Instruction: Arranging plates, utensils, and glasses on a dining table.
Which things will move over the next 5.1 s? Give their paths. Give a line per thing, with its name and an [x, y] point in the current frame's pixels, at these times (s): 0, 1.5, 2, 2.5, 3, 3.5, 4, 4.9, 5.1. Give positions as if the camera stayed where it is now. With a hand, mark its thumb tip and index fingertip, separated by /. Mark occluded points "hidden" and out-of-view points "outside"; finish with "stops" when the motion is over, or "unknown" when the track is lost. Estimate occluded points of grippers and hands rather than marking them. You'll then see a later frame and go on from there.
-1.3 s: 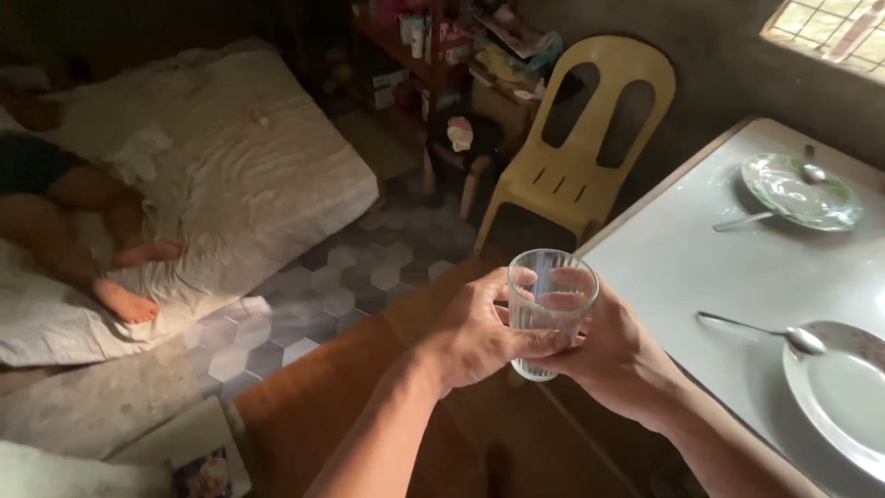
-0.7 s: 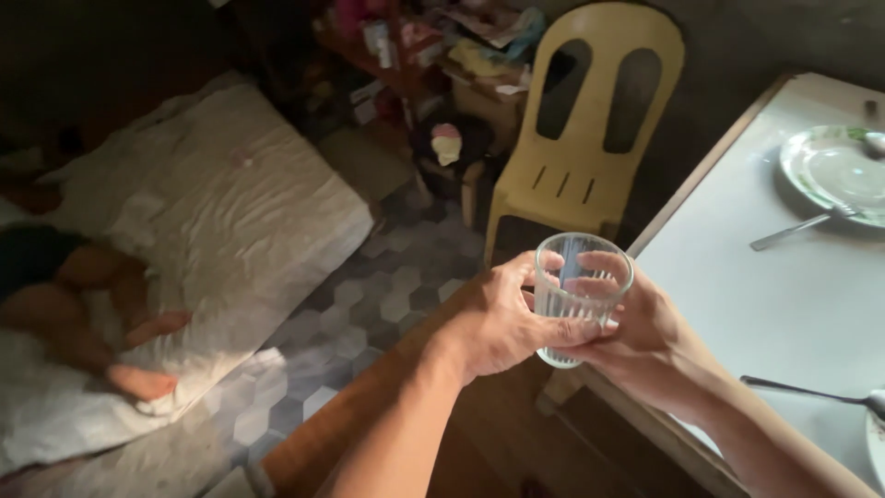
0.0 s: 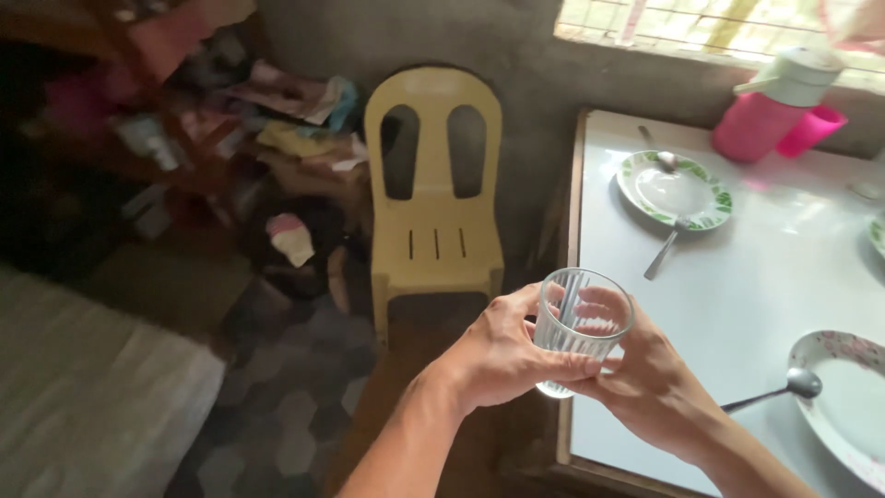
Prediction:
clear ribbed drinking glass: [577, 331] [624, 125] [701, 131] [750, 154] [783, 182] [789, 192] stops
left hand: [602, 371]/[591, 305] [615, 139]/[633, 130] [679, 141]/[710, 143] [698, 129]/[723, 135] [713, 131]/[722, 133] [714, 135]/[721, 138] [712, 133]/[723, 133] [676, 135]/[684, 127] [679, 129]/[687, 121]
right hand: [551, 373]/[576, 291] [595, 148]/[639, 136] [667, 162]/[723, 154] [714, 166]/[779, 175] [748, 189]/[807, 199] [757, 199]/[814, 209] [764, 202]/[824, 212] [716, 223]/[749, 236] [696, 208]/[723, 218]

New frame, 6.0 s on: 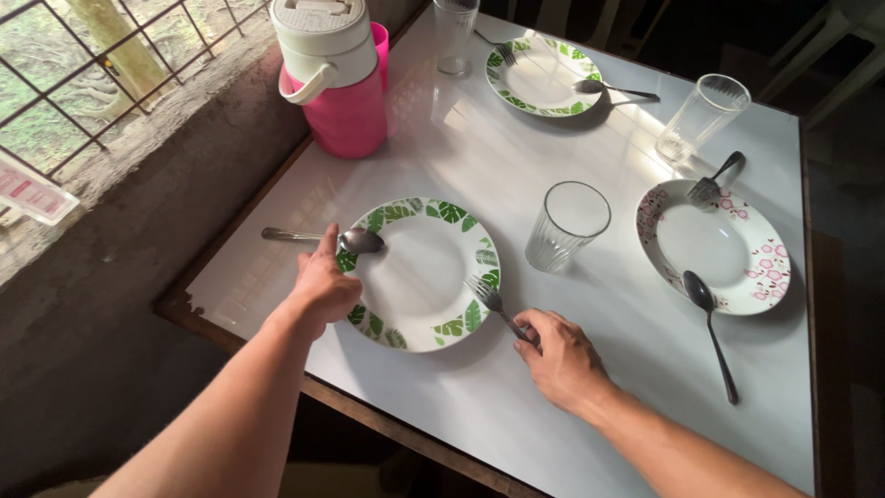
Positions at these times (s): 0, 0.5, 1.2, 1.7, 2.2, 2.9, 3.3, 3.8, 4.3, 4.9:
clear ribbed drinking glass: [566, 227] [566, 227] [566, 227] [566, 227] [566, 227] [566, 227] [566, 227] [566, 227] [580, 223] [625, 285]
white plate with green leaf rim: [418, 274] [419, 271] [427, 289] [440, 302] [457, 305] [465, 307] stops
metal spoon: [322, 237] [323, 238] [335, 255] [343, 269] [358, 274] [369, 271] [373, 269] [371, 275] [361, 282] [361, 282]
metal fork: [509, 320] [507, 319] [521, 336] [536, 346] [550, 347] [555, 355] [556, 351] [564, 368] stops
left hand: [342, 296]/[328, 224] [340, 287]/[333, 232] [357, 306]/[342, 249] [372, 323]/[352, 263] [390, 319]/[367, 267] [371, 278]/[375, 263] [372, 274]/[379, 265] [357, 292]/[367, 259] [363, 318]/[367, 274] [425, 283]/[433, 244]
right hand: [518, 343]/[520, 327] [518, 343]/[519, 326] [534, 359]/[531, 342] [551, 369]/[548, 353] [568, 370]/[564, 354] [569, 380]/[568, 362] [569, 376]/[570, 357] [557, 276]/[614, 222] [555, 247]/[593, 205] [600, 314]/[635, 267]

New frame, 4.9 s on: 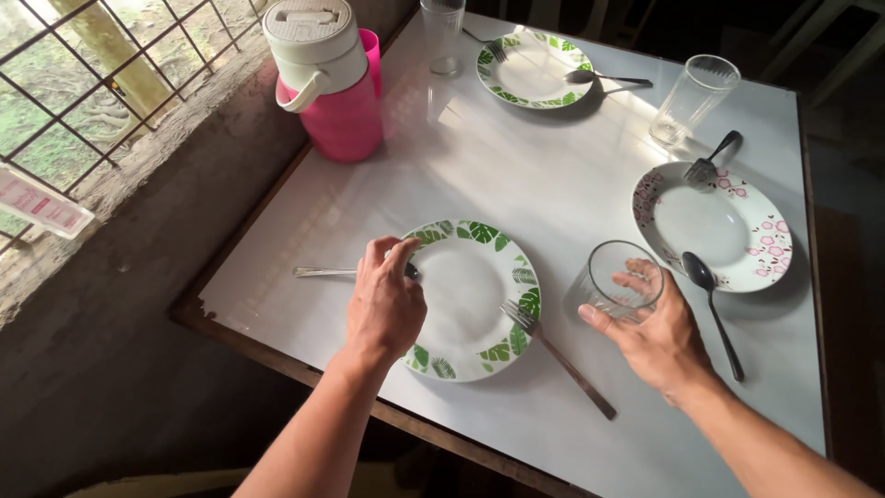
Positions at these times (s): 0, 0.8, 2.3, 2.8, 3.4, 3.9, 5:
left hand: [407, 283]/[417, 243] [392, 301]/[405, 255] outside outside outside outside [773, 264]/[728, 252]
right hand: [587, 314]/[627, 266] [585, 325]/[627, 275] outside outside outside outside [821, 122]/[797, 117]

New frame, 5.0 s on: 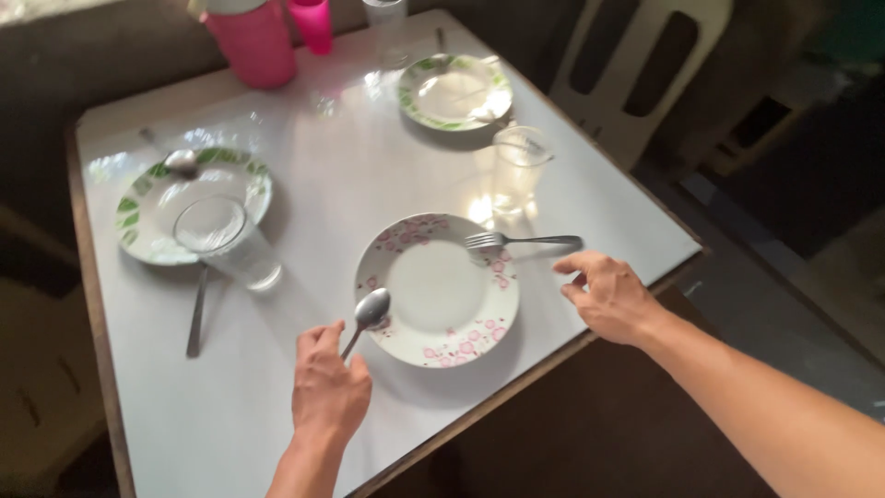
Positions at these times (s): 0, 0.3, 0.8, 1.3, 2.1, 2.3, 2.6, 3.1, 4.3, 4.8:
metal spoon: [359, 328] [363, 340] [341, 355] [351, 359] [368, 381] [369, 384] [375, 386] [377, 389] [383, 431] [383, 431]
metal fork: [521, 241] [512, 246] [506, 259] [519, 271] [525, 300] [524, 302] [529, 303] [528, 303] [541, 300] [541, 300]
clear ribbed drinking glass: [517, 172] [517, 172] [517, 172] [517, 172] [517, 172] [517, 172] [517, 172] [517, 172] [510, 191] [522, 214]
left hand: [354, 358]/[337, 323] [349, 368]/[336, 341] [353, 372]/[343, 363] [367, 378]/[360, 377] [377, 406]/[371, 401] [377, 409]/[371, 403] [381, 415]/[377, 408] [382, 419]/[374, 406] [381, 352]/[347, 313] [381, 362]/[353, 318]
right hand: [564, 285]/[559, 269] [539, 267]/[525, 242] [526, 265]/[519, 255] [540, 273]/[533, 270] [547, 304]/[540, 302] [548, 307]/[540, 302] [551, 308]/[543, 304] [553, 310]/[546, 305] [505, 216]/[530, 175] [521, 243]/[542, 194]

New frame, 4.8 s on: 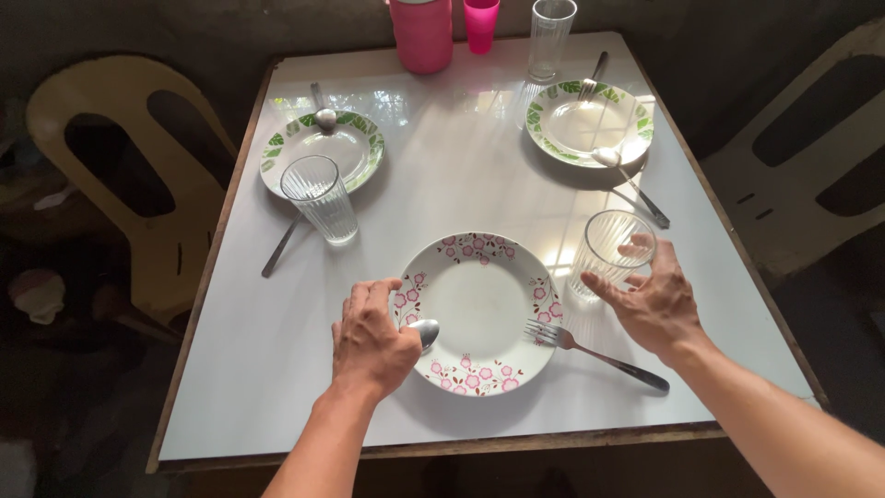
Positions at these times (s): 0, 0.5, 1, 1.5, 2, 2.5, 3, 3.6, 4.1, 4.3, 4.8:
left hand: [397, 331]/[393, 283] [415, 337]/[420, 292] [517, 398]/[514, 348] [605, 474]/[611, 417] outside/[761, 490] outside outside outside outside outside outside/[866, 111]
right hand: [582, 281]/[634, 241] [585, 300]/[643, 248] [650, 350]/[688, 299] [749, 428]/[746, 390] outside outside outside outside outside outside outside

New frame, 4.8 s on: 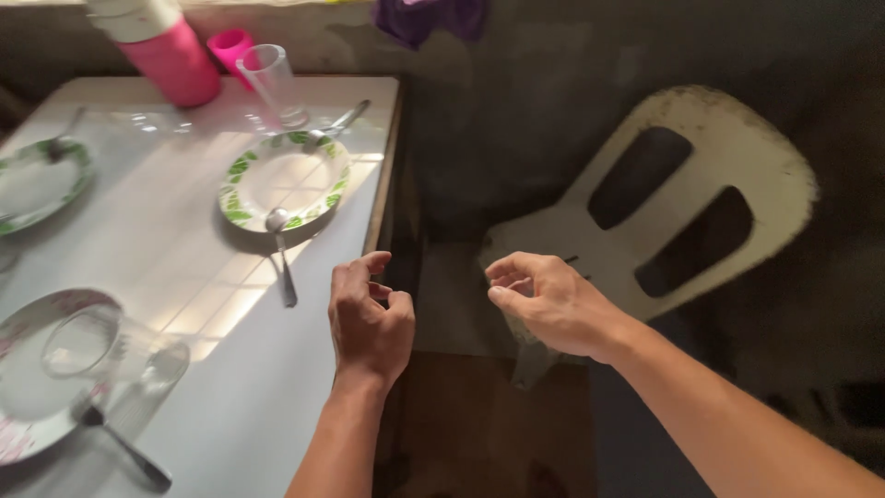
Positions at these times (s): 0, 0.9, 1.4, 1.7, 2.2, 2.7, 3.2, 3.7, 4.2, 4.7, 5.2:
metal spoon: [282, 250] [282, 250] [282, 250] [253, 222] [251, 224] [248, 220] [257, 222] stops
metal fork: [337, 125] [337, 125] [337, 125] [296, 118] [302, 128] [298, 125] [302, 131] [307, 131] stops
left hand: [390, 295]/[386, 258] [257, 249]/[237, 237] [254, 236]/[228, 237] [255, 221]/[230, 225] [257, 222]/[242, 225] [246, 220]/[242, 225] [253, 223]/[249, 224] [255, 224]/[251, 221] stops
right hand: [490, 292]/[492, 278] [335, 167]/[343, 168] [284, 125]/[284, 126] [295, 104]/[284, 97] [303, 116]/[292, 110] [295, 111]/[293, 111] [295, 115]/[293, 114] [298, 113]/[297, 113] stops

